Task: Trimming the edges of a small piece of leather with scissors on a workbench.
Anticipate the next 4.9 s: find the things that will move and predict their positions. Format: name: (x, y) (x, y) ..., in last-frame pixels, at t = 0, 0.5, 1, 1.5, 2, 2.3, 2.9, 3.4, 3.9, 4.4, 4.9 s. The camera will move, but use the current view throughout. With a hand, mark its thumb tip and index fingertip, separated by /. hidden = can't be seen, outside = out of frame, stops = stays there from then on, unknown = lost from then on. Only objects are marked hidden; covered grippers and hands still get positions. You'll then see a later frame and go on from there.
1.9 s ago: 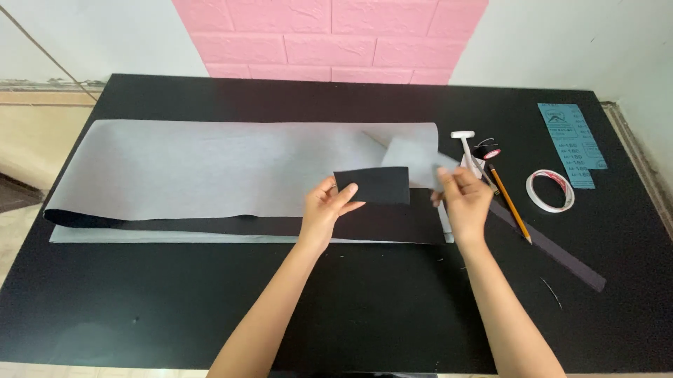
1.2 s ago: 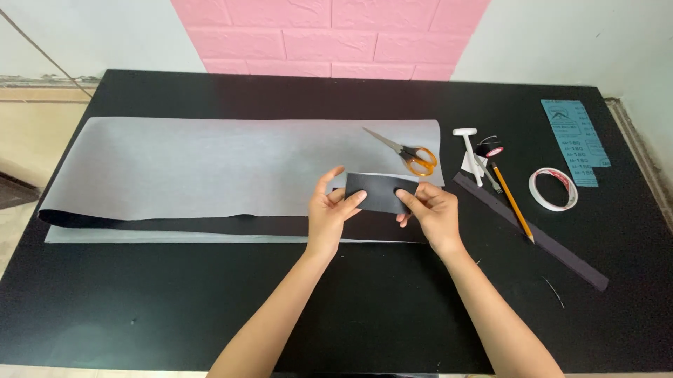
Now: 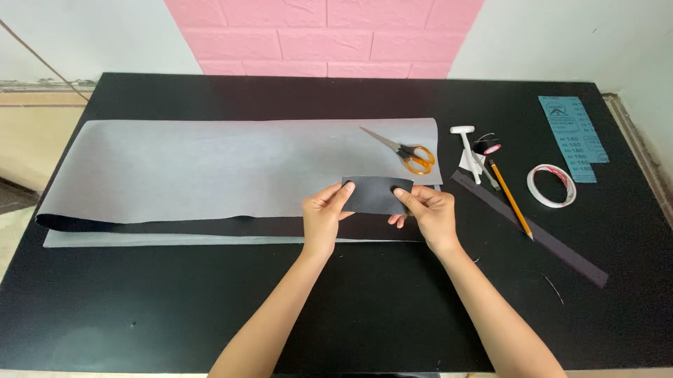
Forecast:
small black leather rectangles: (376, 195) (378, 197) (378, 194) (381, 198) (369, 187) (370, 184) (354, 189) (327, 174) (363, 201) (357, 167) (379, 92)
orange-handled scissors: (405, 152) (405, 152) (405, 152) (405, 152) (405, 152) (405, 152) (405, 152) (405, 151) (354, 142) (382, 120) (483, 80)
left hand: (352, 185)/(350, 179) (353, 189)/(352, 183) (365, 200)/(363, 193) (367, 202)/(366, 197) (357, 193)/(355, 188) (372, 203)/(372, 201) (368, 192)/(355, 197) (343, 177)/(335, 190) (369, 215)/(362, 213) (354, 178)/(347, 190) (365, 120)/(369, 108)
right hand: (396, 192)/(394, 197) (409, 184)/(403, 191) (418, 181)/(407, 194) (411, 182)/(405, 189) (400, 191)/(397, 193) (402, 190)/(398, 190) (388, 192)/(385, 193) (418, 167)/(423, 162) (362, 167)/(359, 162) (379, 145)/(379, 144) (439, 93)/(436, 94)

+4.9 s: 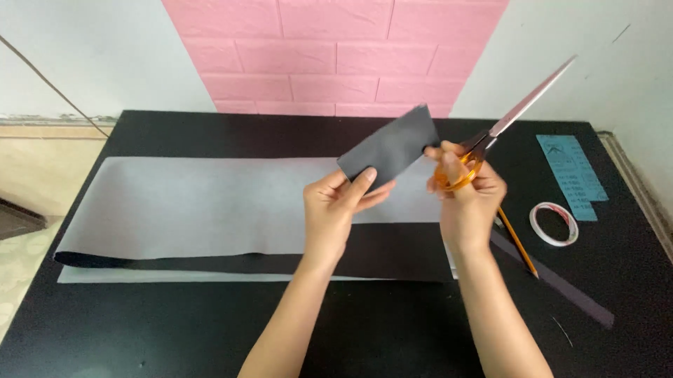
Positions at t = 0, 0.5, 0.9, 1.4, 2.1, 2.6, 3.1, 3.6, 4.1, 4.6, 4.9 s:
small black leather rectangles: (389, 148) (394, 172) (393, 173) (390, 171) (389, 172) (388, 177) (339, 154) (330, 152) stops
orange-handled scissors: (486, 140) (465, 144) (464, 147) (464, 148) (466, 146) (462, 149) (451, 165) (382, 203) (387, 200) (391, 200) (393, 201)
left hand: (377, 174)/(380, 162) (363, 180)/(366, 190) (361, 176)/(366, 183) (361, 178)/(364, 178) (383, 182)/(381, 178) (385, 180)/(384, 199) (344, 162)/(352, 189) (340, 156)/(347, 178) (341, 155)/(341, 193) (350, 156)/(342, 184) (350, 157)/(341, 192)
right hand: (445, 150)/(442, 150) (431, 169)/(438, 174) (429, 169)/(435, 171) (427, 171)/(435, 170) (425, 168)/(430, 169) (428, 166)/(429, 170) (447, 177)/(419, 191) (365, 225)/(377, 246) (369, 224)/(382, 242) (375, 225)/(388, 242) (377, 228)/(389, 242)

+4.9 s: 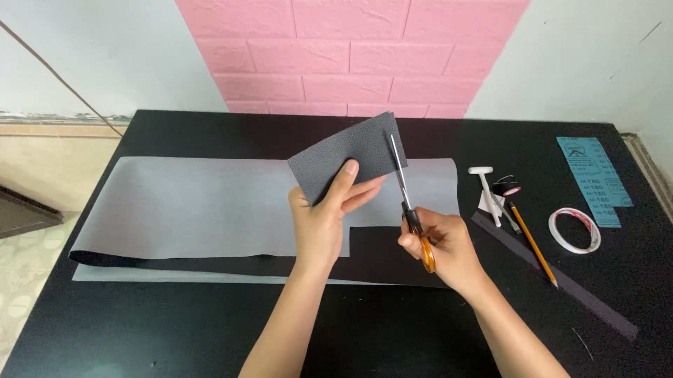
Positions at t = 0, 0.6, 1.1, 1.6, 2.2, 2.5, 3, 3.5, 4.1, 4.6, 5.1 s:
small black leather rectangles: (348, 155) (347, 157) (345, 158) (344, 162) (357, 166) (356, 166) (355, 165) (353, 165) (366, 169) (380, 177) (378, 176)
orange-handled scissors: (408, 208) (409, 209) (407, 208) (407, 211) (415, 210) (414, 209) (413, 208) (411, 208) (422, 210) (432, 206) (428, 202)
left hand: (366, 164)/(356, 200) (364, 163)/(353, 199) (362, 166)/(354, 203) (368, 173)/(366, 193) (378, 181)/(378, 186) (378, 178)/(379, 183) (374, 175)/(376, 183) (374, 176)/(376, 186) (385, 181)/(383, 188) (401, 191)/(400, 194) (399, 189)/(397, 190)
right hand: (391, 236)/(403, 249) (393, 234)/(404, 248) (392, 234)/(405, 249) (389, 238)/(405, 252) (397, 238)/(399, 238) (394, 238)/(402, 246) (394, 239)/(407, 246) (396, 237)/(410, 245) (410, 243)/(414, 257) (416, 238)/(408, 234) (409, 234)/(413, 243)

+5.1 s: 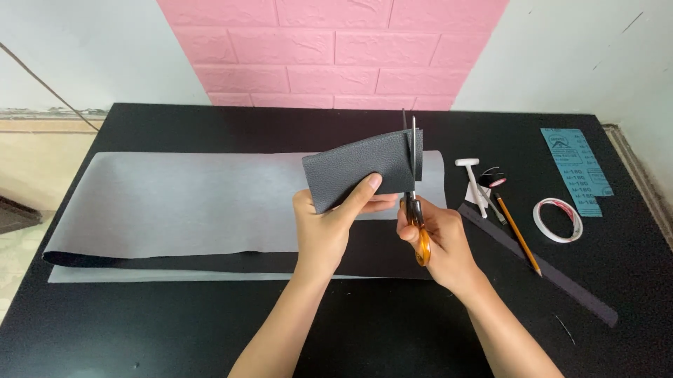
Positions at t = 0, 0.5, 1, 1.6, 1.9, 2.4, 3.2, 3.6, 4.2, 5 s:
small black leather rectangles: (362, 168) (359, 168) (373, 174) (375, 176) (389, 180) (387, 181) (341, 157) (353, 161) (362, 165) (359, 164)
orange-handled scissors: (413, 194) (411, 193) (425, 191) (469, 177) (478, 167) (474, 162) (415, 211) stops
left hand: (383, 181)/(382, 183) (382, 179)/(381, 185) (394, 186)/(394, 192) (400, 185)/(396, 205) (411, 193)/(391, 217) (363, 198)/(369, 196) (323, 162)/(321, 194) (336, 162)/(329, 202) (345, 169)/(334, 211) (343, 165)/(336, 205)
right hand: (395, 227)/(400, 236) (392, 222)/(404, 235) (405, 217)/(407, 233) (422, 192)/(427, 205) (424, 178)/(435, 194) (419, 181)/(431, 188) (412, 239)/(403, 251) (400, 239)/(404, 254) (400, 236)/(409, 252) (398, 232)/(409, 251)

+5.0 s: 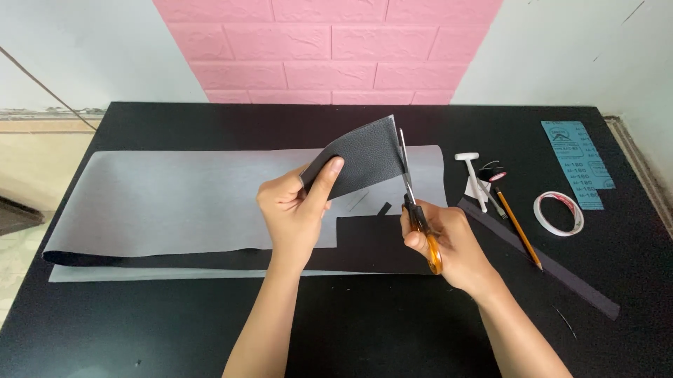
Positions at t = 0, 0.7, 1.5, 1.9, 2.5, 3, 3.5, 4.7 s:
small black leather rectangles: (355, 159) (351, 156) (350, 157) (363, 163) (371, 170) (371, 168) (369, 168) (383, 180)
orange-handled scissors: (412, 203) (409, 200) (409, 199) (417, 199) (422, 197) (418, 193) (418, 192) (471, 174)
left hand: (339, 160)/(333, 200) (333, 160)/(329, 200) (334, 161)/(330, 198) (345, 166)/(338, 202) (353, 172)/(347, 204) (351, 171)/(348, 203) (351, 170)/(346, 203) (376, 183)/(360, 206)
right hand: (396, 227)/(407, 246) (392, 229)/(409, 242) (389, 231)/(407, 243) (398, 231)/(413, 252) (401, 227)/(405, 237) (398, 220)/(411, 240) (396, 220)/(411, 236) (417, 194)/(424, 197)

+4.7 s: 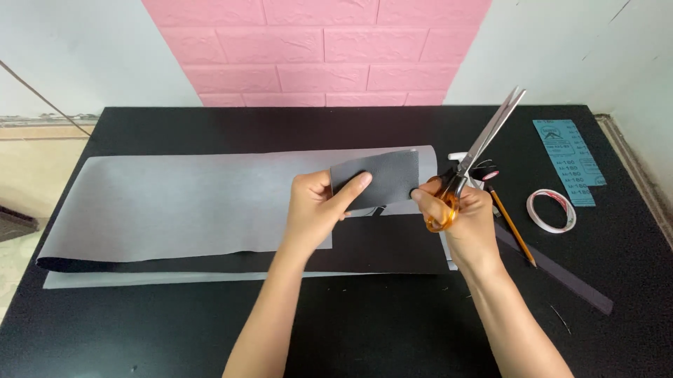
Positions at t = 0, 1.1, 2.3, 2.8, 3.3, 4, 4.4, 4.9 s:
small black leather rectangles: (375, 180) (403, 217) (407, 190) (408, 188) (406, 190) (409, 189) (384, 222) (382, 214)
orange-handled scissors: (462, 172) (475, 188) (400, 249) stops
left hand: (368, 183)/(353, 206) (424, 227)/(417, 228) (384, 192)/(381, 191) (383, 188)/(382, 188) (385, 188)/(379, 197) (374, 186)/(375, 197) (375, 213)/(378, 200) (381, 193)/(384, 189)
right hand: (409, 193)/(416, 197) (441, 216)/(445, 210) (428, 190)/(426, 194) (431, 186)/(429, 200) (437, 180)/(434, 189) (439, 180)/(434, 182) (411, 202)/(417, 200) (411, 208)/(414, 202)

